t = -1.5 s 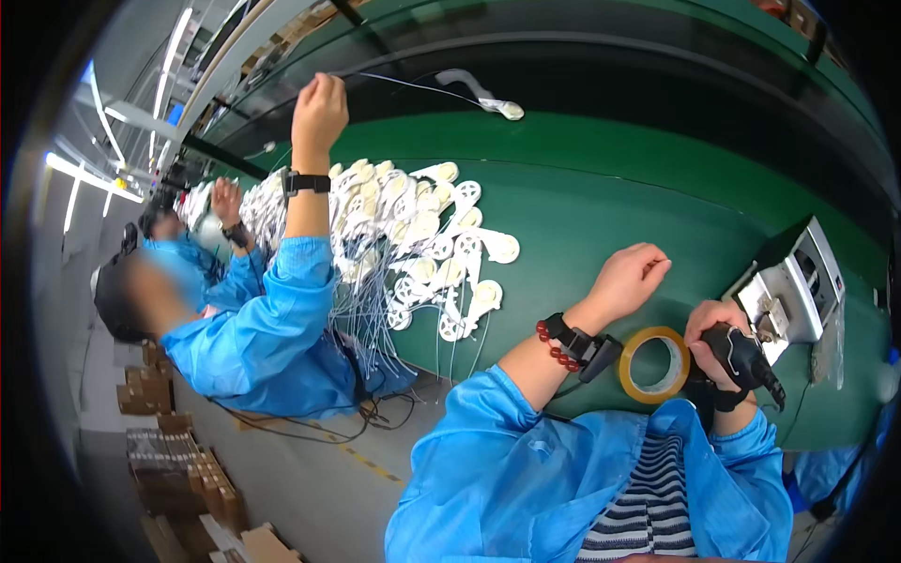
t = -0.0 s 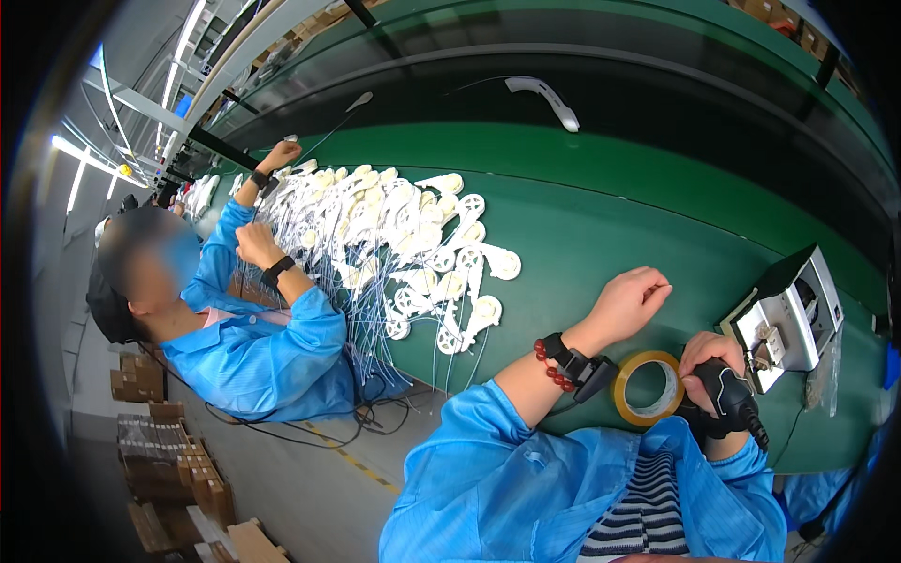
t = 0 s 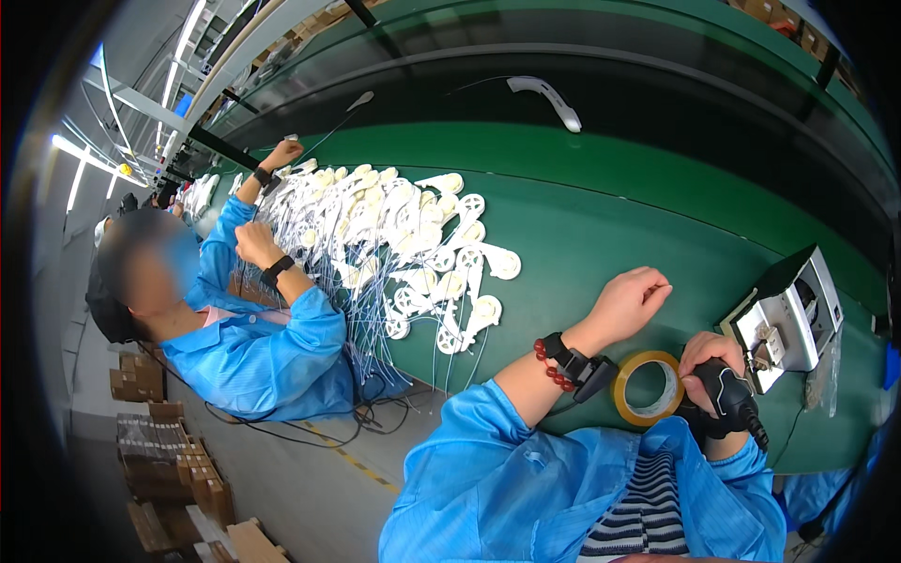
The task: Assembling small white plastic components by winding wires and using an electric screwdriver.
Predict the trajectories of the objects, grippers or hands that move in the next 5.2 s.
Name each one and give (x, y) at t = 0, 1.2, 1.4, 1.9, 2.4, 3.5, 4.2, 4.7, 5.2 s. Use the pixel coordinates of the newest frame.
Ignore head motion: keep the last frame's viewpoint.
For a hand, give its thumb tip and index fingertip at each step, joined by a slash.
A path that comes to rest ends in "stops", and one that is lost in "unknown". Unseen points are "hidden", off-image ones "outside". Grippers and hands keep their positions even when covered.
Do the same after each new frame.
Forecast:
black electric screwdriver: (726, 394) (671, 383) (673, 384) (670, 384) (672, 385) (678, 389) (707, 410) (719, 397) (717, 398)
right hand: (678, 384)/(698, 359) (648, 376)/(667, 359) (649, 376)/(670, 360) (648, 374)/(667, 359) (649, 376)/(669, 359) (652, 379)/(673, 366) (662, 394)/(680, 378) (670, 383)/(693, 360) (670, 386)/(692, 364)

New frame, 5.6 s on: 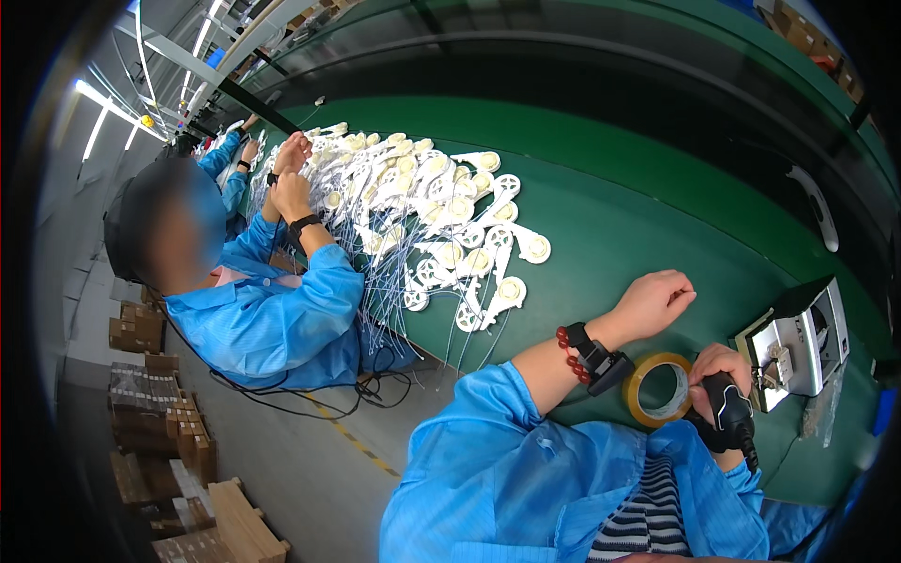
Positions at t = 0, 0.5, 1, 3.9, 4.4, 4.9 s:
black electric screwdriver: (728, 408) (723, 382) (724, 391) (724, 391) hidden hidden
white plastic wheel housing with blue wire: (532, 246) (532, 246) (532, 246) (657, 266) (665, 280) (679, 263)
left hand: (691, 297)/(684, 296) (688, 297)/(683, 295) (701, 358)/(706, 349) (664, 276)/(670, 265) (667, 299)/(675, 273) (669, 307)/(674, 254)
right hand: (683, 393)/(706, 371) (706, 398)/(740, 352) (678, 503)/(684, 485) unknown

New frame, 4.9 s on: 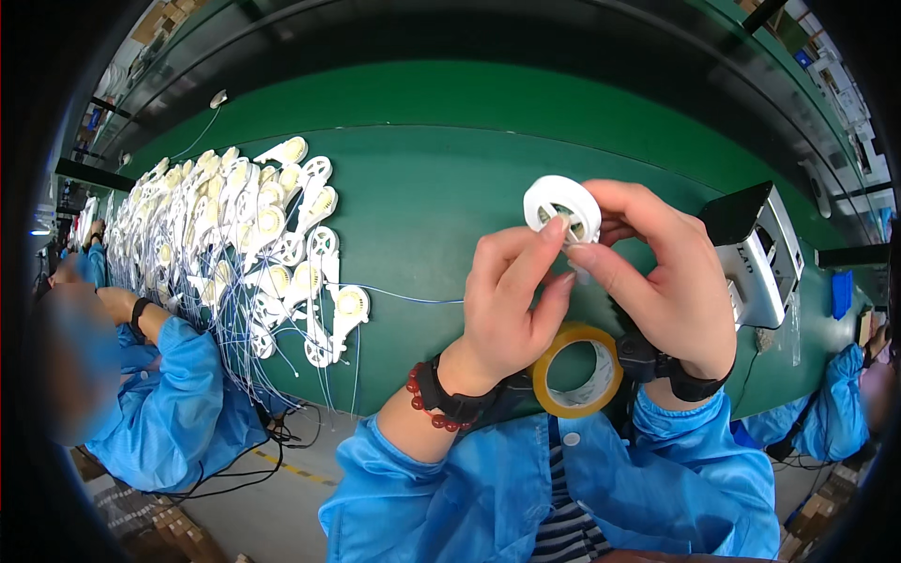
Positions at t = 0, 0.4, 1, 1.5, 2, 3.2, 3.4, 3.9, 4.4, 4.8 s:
white plastic wheel housing with blue wire: (562, 213) (540, 234) (548, 235) (553, 242) (552, 235) (516, 244) (517, 245) (511, 246) stops
left hand: (560, 273)/(550, 208) (557, 278)/(498, 193) (550, 275)/(501, 198) (556, 277)/(511, 197) (562, 272)/(508, 189) (458, 200)/(547, 195) (474, 198)/(550, 205) (470, 197)/(540, 201) (461, 200)/(537, 196) (466, 201)/(533, 195)
right hand: (573, 252)/(571, 193) (572, 256)/(562, 192) (579, 257)/(553, 189) (577, 245)/(555, 201) (572, 240)/(553, 195) (526, 254)/(521, 212) (529, 250)/(527, 216) (535, 245)/(526, 211) (522, 256)/(520, 217) (518, 256)/(515, 216)

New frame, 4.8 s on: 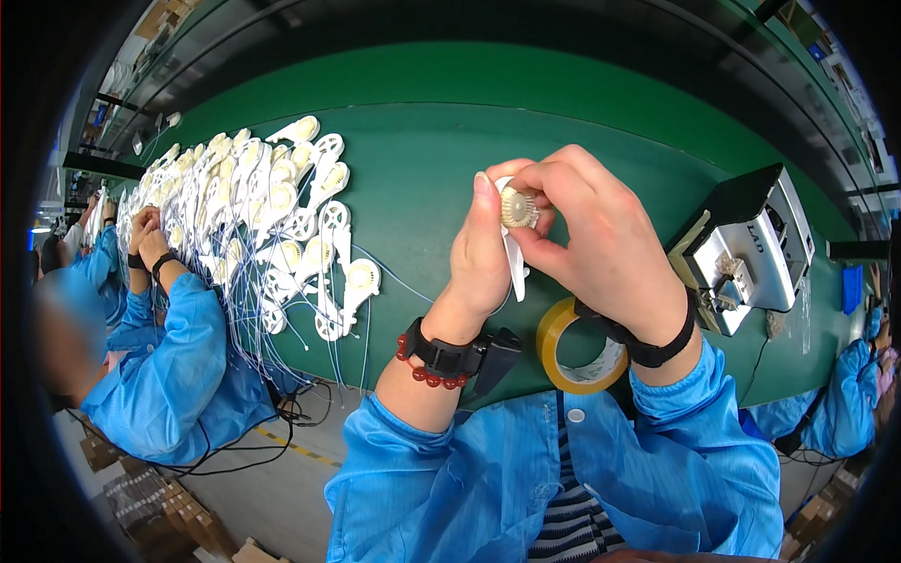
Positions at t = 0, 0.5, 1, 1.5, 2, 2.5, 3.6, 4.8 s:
white plastic wheel housing with blue wire: (515, 211) (516, 210) (513, 193) (541, 219) (542, 220) (534, 223) (535, 221) (528, 209)
left hand: (476, 170)/(543, 168) (476, 171)/(543, 167) (516, 193)/(524, 149) (590, 237)/(525, 138) (584, 230)/(512, 146) (574, 230)/(494, 157) (571, 227)/(494, 156) (562, 217)/(492, 152)
right hand: (528, 226)/(524, 185) (529, 227)/(527, 187) (531, 217)/(524, 170) (568, 235)/(531, 180) (548, 253)/(526, 190) (533, 251)/(528, 188) (535, 241)/(531, 188) (566, 170)/(525, 161)

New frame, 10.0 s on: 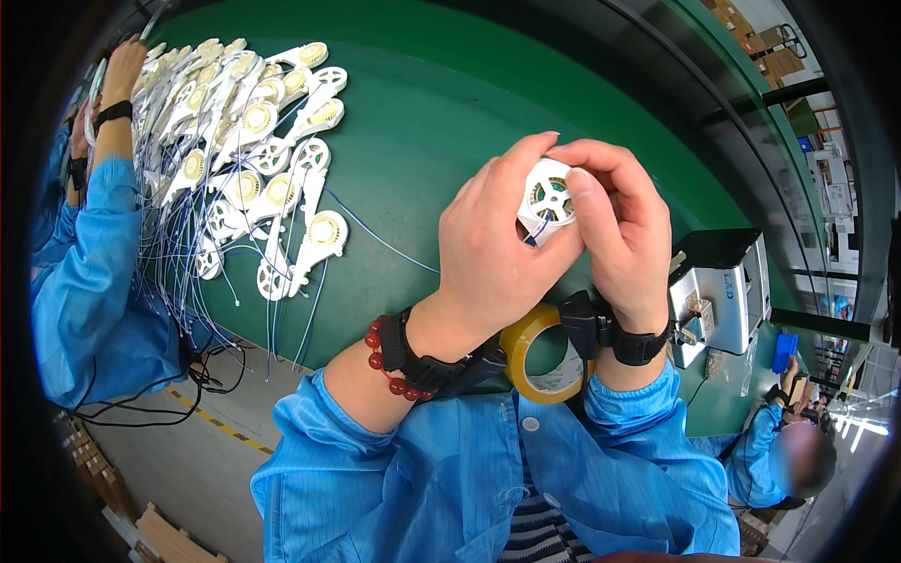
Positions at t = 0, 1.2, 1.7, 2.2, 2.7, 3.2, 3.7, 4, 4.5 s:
white plastic wheel housing with blue wire: (548, 198) (539, 182) (541, 185) (543, 185) (544, 187) (545, 188) (549, 190) stops
left hand: (577, 213)/(550, 137) (573, 198)/(528, 134) (575, 201)/(531, 137) (577, 205)/(532, 138) (579, 206)/(535, 141) (580, 207)/(535, 143) (585, 208)/(540, 143) (582, 212)/(548, 143) (579, 211)/(553, 139)
right hand: (563, 182)/(556, 154) (556, 180)/(582, 122) (552, 181)/(591, 123) (552, 181)/(593, 118) (574, 169)/(601, 117) (602, 156)/(597, 124) (610, 158)/(596, 132) (586, 160)/(585, 139) (577, 162)/(572, 146)

